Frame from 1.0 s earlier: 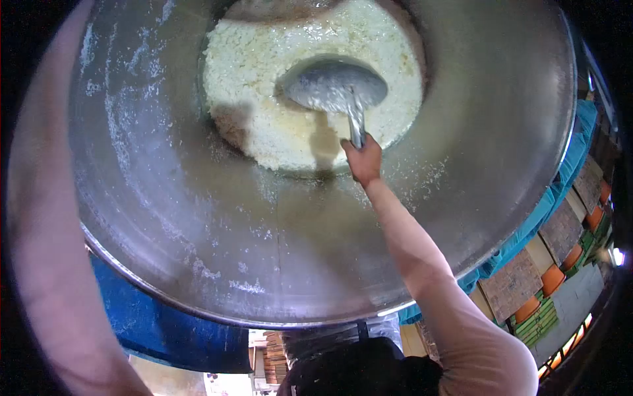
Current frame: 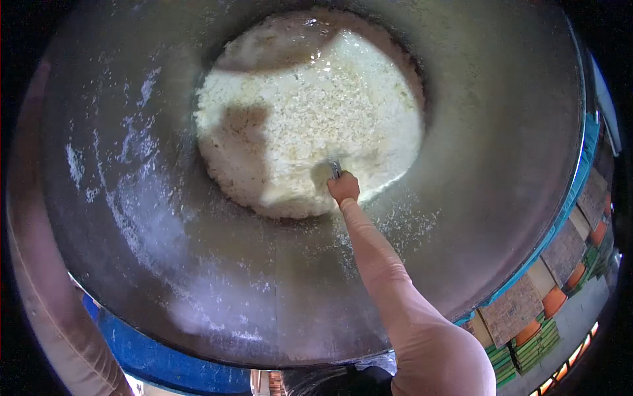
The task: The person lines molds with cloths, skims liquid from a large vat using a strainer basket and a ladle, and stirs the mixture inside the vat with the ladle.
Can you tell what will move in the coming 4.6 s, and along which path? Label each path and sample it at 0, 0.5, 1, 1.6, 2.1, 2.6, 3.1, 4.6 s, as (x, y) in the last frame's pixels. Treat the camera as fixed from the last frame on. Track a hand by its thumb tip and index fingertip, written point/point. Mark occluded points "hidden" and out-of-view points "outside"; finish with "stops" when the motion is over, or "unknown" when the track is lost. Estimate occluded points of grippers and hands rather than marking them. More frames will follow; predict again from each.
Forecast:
large metal ladle: (333, 165) (321, 101) (357, 155) (345, 175) (322, 88) (358, 173) (335, 178) (340, 195)
right hand: (331, 173)/(337, 173) (314, 118)/(324, 120) (368, 228)/(377, 220) (346, 199)/(351, 198) (324, 120)/(335, 117) (371, 243)/(382, 242) (341, 201)/(349, 199) (348, 228)/(354, 224)

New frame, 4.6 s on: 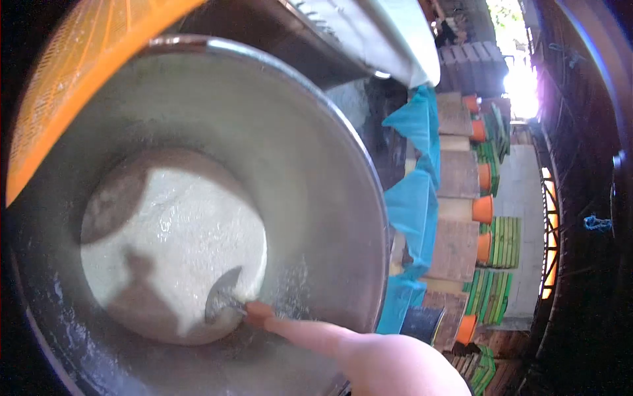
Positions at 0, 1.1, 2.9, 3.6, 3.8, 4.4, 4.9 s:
large metal ladle: (224, 295) (194, 279) (132, 204) (173, 262) (186, 282) (228, 300) (206, 275)
right hand: (245, 315)/(249, 308) (236, 319)/(245, 314) (140, 226)/(157, 227) (190, 278)/(205, 279) (205, 295)/(219, 298) (239, 318)/(252, 313) (203, 282)/(212, 278)

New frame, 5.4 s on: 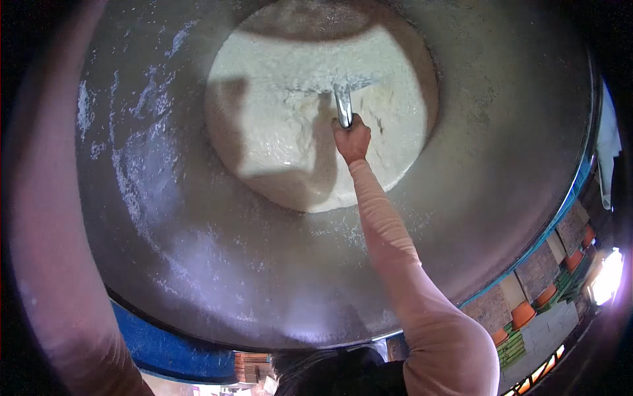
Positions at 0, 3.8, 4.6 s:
large metal ladle: (339, 87) (338, 283) (503, 308)
right hand: (336, 119)/(347, 123) (353, 306)/(360, 304) (475, 333)/(474, 331)

